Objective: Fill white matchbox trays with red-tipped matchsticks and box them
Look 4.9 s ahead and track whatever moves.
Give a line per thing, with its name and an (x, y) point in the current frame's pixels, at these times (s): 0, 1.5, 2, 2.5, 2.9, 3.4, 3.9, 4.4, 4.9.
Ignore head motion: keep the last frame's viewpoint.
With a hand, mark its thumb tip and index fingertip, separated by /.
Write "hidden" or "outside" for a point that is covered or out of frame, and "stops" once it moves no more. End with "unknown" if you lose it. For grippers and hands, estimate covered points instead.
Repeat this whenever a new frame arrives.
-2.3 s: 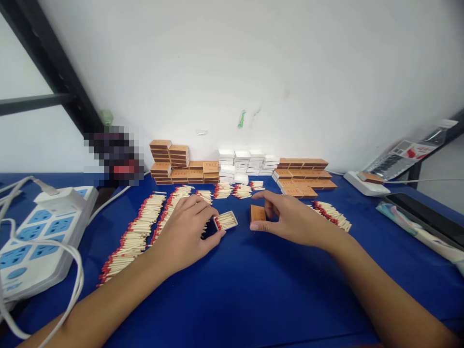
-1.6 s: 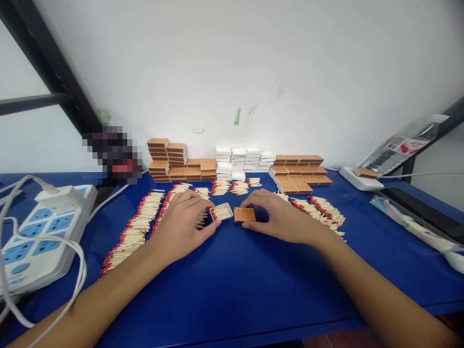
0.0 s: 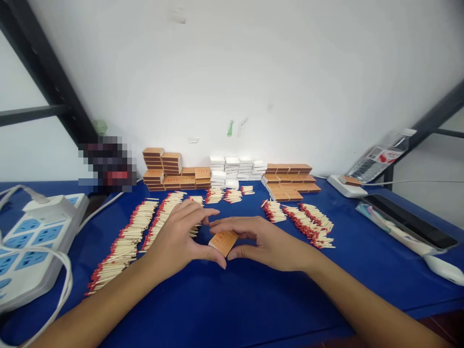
orange matchbox sleeve: (223, 242) (305, 193) stops
white matchbox tray: hidden hidden hidden (215, 222) (223, 229) (220, 226) (220, 227) (220, 228) (216, 229)
red-tipped matchstick: hidden hidden hidden hidden hidden (237, 206) (237, 208) (224, 219) (219, 234)
left hand: (227, 266)/(220, 215) (218, 232)/(221, 228) (214, 228)/(217, 228) (216, 227)/(212, 209) (217, 239)/(219, 228) (214, 235)/(216, 229) (213, 236)/(217, 227) (217, 239)/(215, 227) (214, 235)/(216, 227)
right hand: (228, 260)/(211, 232) (305, 183)/(306, 181) (224, 181)/(224, 179) (225, 227)/(226, 228) (243, 199)/(243, 201) (240, 204)/(242, 205) (241, 205)/(242, 209) (230, 215)/(230, 219) (221, 227)/(221, 231)

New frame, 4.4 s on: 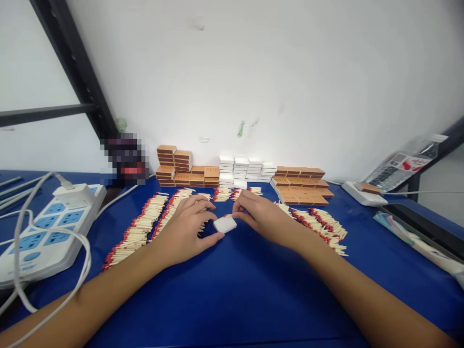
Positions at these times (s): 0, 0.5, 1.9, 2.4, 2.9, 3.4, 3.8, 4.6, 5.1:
red-tipped matchstick: (230, 216) (224, 229) hidden hidden hidden hidden hidden hidden hidden
red-tipped matchstick: hidden hidden (234, 205) (225, 224) hidden hidden hidden hidden hidden
red-tipped matchstick: hidden hidden hidden hidden hidden (241, 205) (232, 210) hidden hidden
left hand: (222, 235)/(220, 223) (219, 231)/(221, 222) (219, 228)/(220, 217) (221, 229)/(220, 219) (222, 230)/(223, 220) (221, 230)/(222, 221) (218, 225)/(218, 215) (222, 230)/(224, 219) (221, 232)/(225, 221)
right hand: (236, 212)/(236, 216) (226, 223)/(226, 227) (236, 205)/(240, 208) (227, 219)/(230, 223) (246, 201)/(243, 202) (246, 202)/(249, 206) (237, 208)/(239, 212) (246, 200)/(241, 197) (247, 201)/(247, 204)

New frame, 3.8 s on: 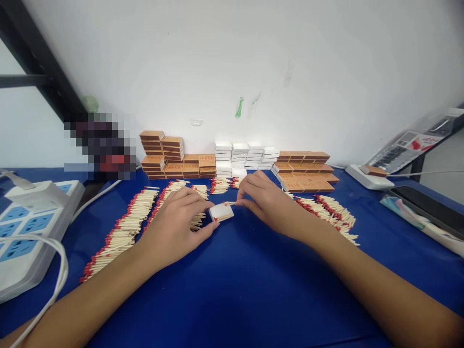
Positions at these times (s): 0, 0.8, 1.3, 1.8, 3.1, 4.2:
white matchbox tray: (222, 212) (228, 220) (228, 221) (230, 223) (225, 216) (223, 219)
left hand: (217, 221)/(216, 210) (221, 227)/(223, 214) (221, 229)/(225, 216) (221, 230)/(226, 217) (218, 223)/(219, 211) (220, 225)/(219, 215)
right hand: (237, 200)/(240, 205) (247, 191)/(240, 187) (248, 192)/(248, 194) (247, 193)/(248, 195) (234, 199)/(233, 203) (227, 210)/(224, 215)

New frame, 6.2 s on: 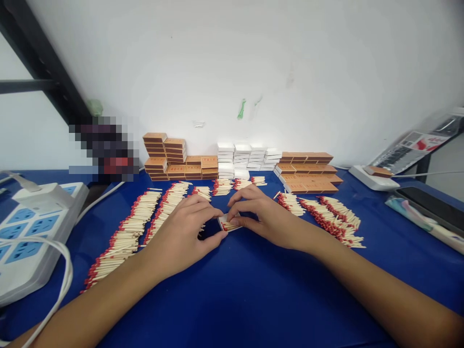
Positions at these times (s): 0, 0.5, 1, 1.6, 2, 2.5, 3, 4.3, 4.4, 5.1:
red-tipped matchstick: hidden hidden hidden (243, 196) (237, 199) (230, 219) hidden hidden hidden hidden
red-tipped matchstick: hidden hidden hidden hidden hidden hidden hidden (244, 196) (245, 197) (236, 203)
right hand: (232, 220)/(229, 224) (248, 192)/(242, 190) (249, 194)/(245, 193) (248, 194)/(246, 196) (242, 198)/(244, 202) (234, 210)/(231, 215) (247, 193)/(238, 190) (249, 192)/(249, 195) (250, 190)/(250, 193) (239, 201)/(241, 205)

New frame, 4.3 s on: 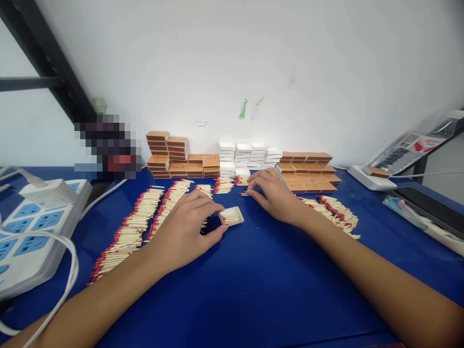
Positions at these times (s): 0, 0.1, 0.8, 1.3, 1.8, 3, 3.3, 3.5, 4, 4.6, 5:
red-tipped matchstick: (245, 194) (246, 195) (237, 201) hidden hidden hidden hidden hidden hidden hidden hidden
red-tipped matchstick: hidden hidden hidden (251, 188) (249, 190) (248, 192) (246, 191) (245, 191) (233, 201) hidden hidden
right hand: (250, 191)/(250, 194) (251, 189)/(250, 191) (240, 199)/(241, 203) (245, 193)/(244, 191) (252, 188)/(253, 190) (250, 190)/(252, 194) (248, 189)/(250, 193) (248, 189)/(248, 192) (240, 197)/(240, 203) (249, 189)/(246, 189) (250, 189)/(248, 192)

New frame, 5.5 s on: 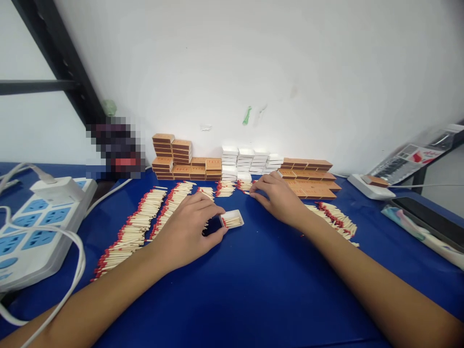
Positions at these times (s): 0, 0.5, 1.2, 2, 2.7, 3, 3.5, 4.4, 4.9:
red-tipped matchstick: (248, 193) (229, 213) hidden hidden hidden hidden hidden hidden hidden
right hand: (253, 193)/(252, 195) (235, 208)/(235, 214) (250, 194)/(244, 192) (250, 194)/(252, 197) (251, 197)/(255, 199) (248, 198)/(252, 200) (245, 196)/(245, 199) (238, 205)/(236, 210) (249, 193)/(244, 191)

